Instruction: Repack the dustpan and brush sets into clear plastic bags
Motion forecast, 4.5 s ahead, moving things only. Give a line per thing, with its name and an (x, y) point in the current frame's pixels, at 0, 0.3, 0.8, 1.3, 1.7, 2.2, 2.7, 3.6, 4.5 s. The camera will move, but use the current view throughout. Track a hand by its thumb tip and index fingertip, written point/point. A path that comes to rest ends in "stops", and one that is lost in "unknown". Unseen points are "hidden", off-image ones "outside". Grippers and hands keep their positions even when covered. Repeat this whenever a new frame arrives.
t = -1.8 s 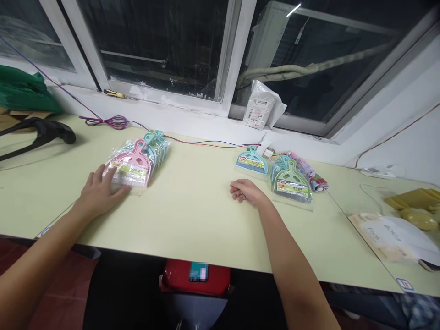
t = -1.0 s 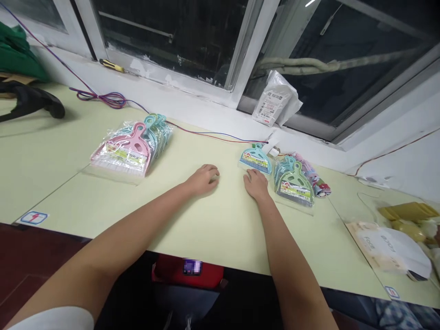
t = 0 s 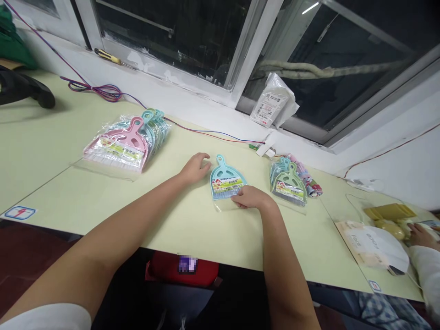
clear plastic bag: (227, 184) (231, 184) (228, 180) (226, 177) (223, 180) (224, 176) (224, 176) (226, 173) (222, 172)
colorful paper label card: (228, 185) (231, 184) (228, 178) (227, 176) (226, 180) (228, 176) (228, 177) (234, 175) (234, 177)
left hand: (209, 162)/(210, 158) (213, 173)/(214, 161) (215, 170)/(212, 154) (212, 161)/(209, 152) (209, 160)/(203, 169) (213, 160)/(203, 166) (212, 161)/(208, 165) (213, 169)/(207, 153) (205, 167)/(210, 159)
right hand: (232, 199)/(239, 207) (248, 188)/(249, 191) (244, 179)/(243, 183) (240, 179)/(240, 175) (240, 179)/(238, 175) (236, 171)/(237, 174) (239, 172)/(237, 172) (242, 171)/(242, 171) (237, 173)/(238, 169)

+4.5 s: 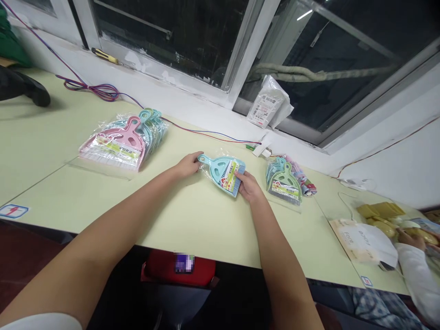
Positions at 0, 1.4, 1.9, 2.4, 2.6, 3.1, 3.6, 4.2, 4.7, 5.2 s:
light blue dustpan: (225, 174) (216, 183) (232, 176) (237, 172) (236, 174) (231, 175) (225, 176) (219, 171) (213, 165) (219, 174)
light blue hand brush: (224, 173) (215, 183) (231, 175) (236, 171) (234, 173) (230, 174) (224, 175) (218, 171) (212, 165) (218, 173)
clear plastic bag: (219, 171) (203, 176) (195, 168) (194, 167) (192, 166) (182, 155) stops
colorful paper label card: (230, 176) (224, 185) (239, 177) (243, 174) (242, 175) (237, 176) (234, 179) (245, 174) (253, 169) (252, 169)
left hand: (202, 166)/(207, 158) (204, 156)/(201, 159) (182, 144)/(182, 145) (198, 163)/(195, 155) (192, 158)/(190, 150) (201, 151)/(200, 145) (206, 156)/(208, 155) (203, 157)/(202, 163) (199, 153)/(198, 159) (206, 157)/(203, 164)
right hand: (234, 172)/(235, 169) (226, 180)/(226, 171) (241, 174)/(243, 168) (245, 173)/(247, 169) (244, 173)/(246, 169) (240, 174)/(240, 169) (235, 175)/(235, 169) (248, 174)/(250, 172) (241, 174)/(245, 170) (246, 167)/(242, 163)

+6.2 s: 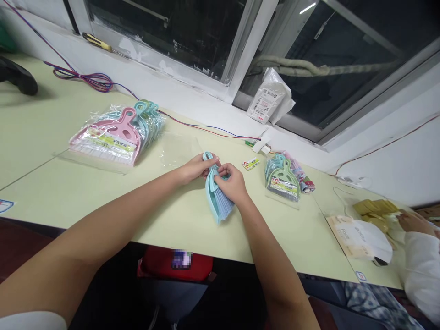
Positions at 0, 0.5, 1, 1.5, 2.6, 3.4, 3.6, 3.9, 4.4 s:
light blue dustpan: (216, 197) (215, 201) (208, 179) (206, 181) (203, 179) (204, 179) (203, 179) (203, 178) (206, 183)
light blue hand brush: (217, 190) (225, 189) (237, 180) (236, 183) (236, 186) (237, 185) (239, 188) (240, 191) (239, 193)
left hand: (222, 158)/(218, 167) (223, 165)/(216, 168) (205, 143)/(203, 152) (202, 149)/(200, 151) (193, 145)/(192, 152) (193, 146)/(192, 152) (192, 146)/(192, 152) (190, 145)/(190, 151) (196, 150)/(193, 159)
right hand: (216, 177)/(218, 173) (220, 178)/(222, 175) (239, 170)/(241, 168) (238, 173)/(239, 171) (237, 175)/(239, 173) (239, 176)/(240, 173) (240, 178)/(241, 176) (240, 181)/(242, 180) (240, 184)/(240, 184)

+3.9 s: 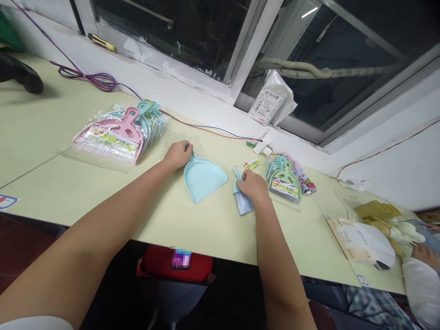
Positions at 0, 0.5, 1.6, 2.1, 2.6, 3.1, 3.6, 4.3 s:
left hand: (192, 145)/(192, 151) (198, 150)/(195, 159) (194, 141)/(195, 140) (196, 144)/(196, 137) (197, 145)/(193, 147) (195, 145)/(185, 154) (193, 148)/(186, 153) (195, 147)/(192, 150)
right hand: (242, 182)/(243, 181) (242, 185)/(242, 185) (244, 171)/(243, 170) (245, 167)/(240, 164) (244, 168)/(247, 171) (248, 171)/(248, 176) (238, 181)/(240, 179) (240, 174)/(241, 170)

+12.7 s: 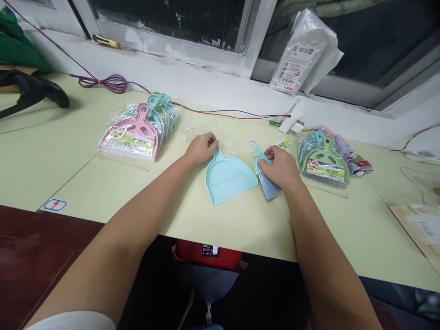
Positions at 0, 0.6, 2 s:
light blue hand brush: (265, 171) (233, 186) (231, 179)
left hand: (217, 143)/(217, 145) (218, 144)/(218, 148) (234, 152)/(227, 155)
right hand: (264, 161)/(265, 156) (233, 174)/(233, 170) (232, 168)/(233, 163)

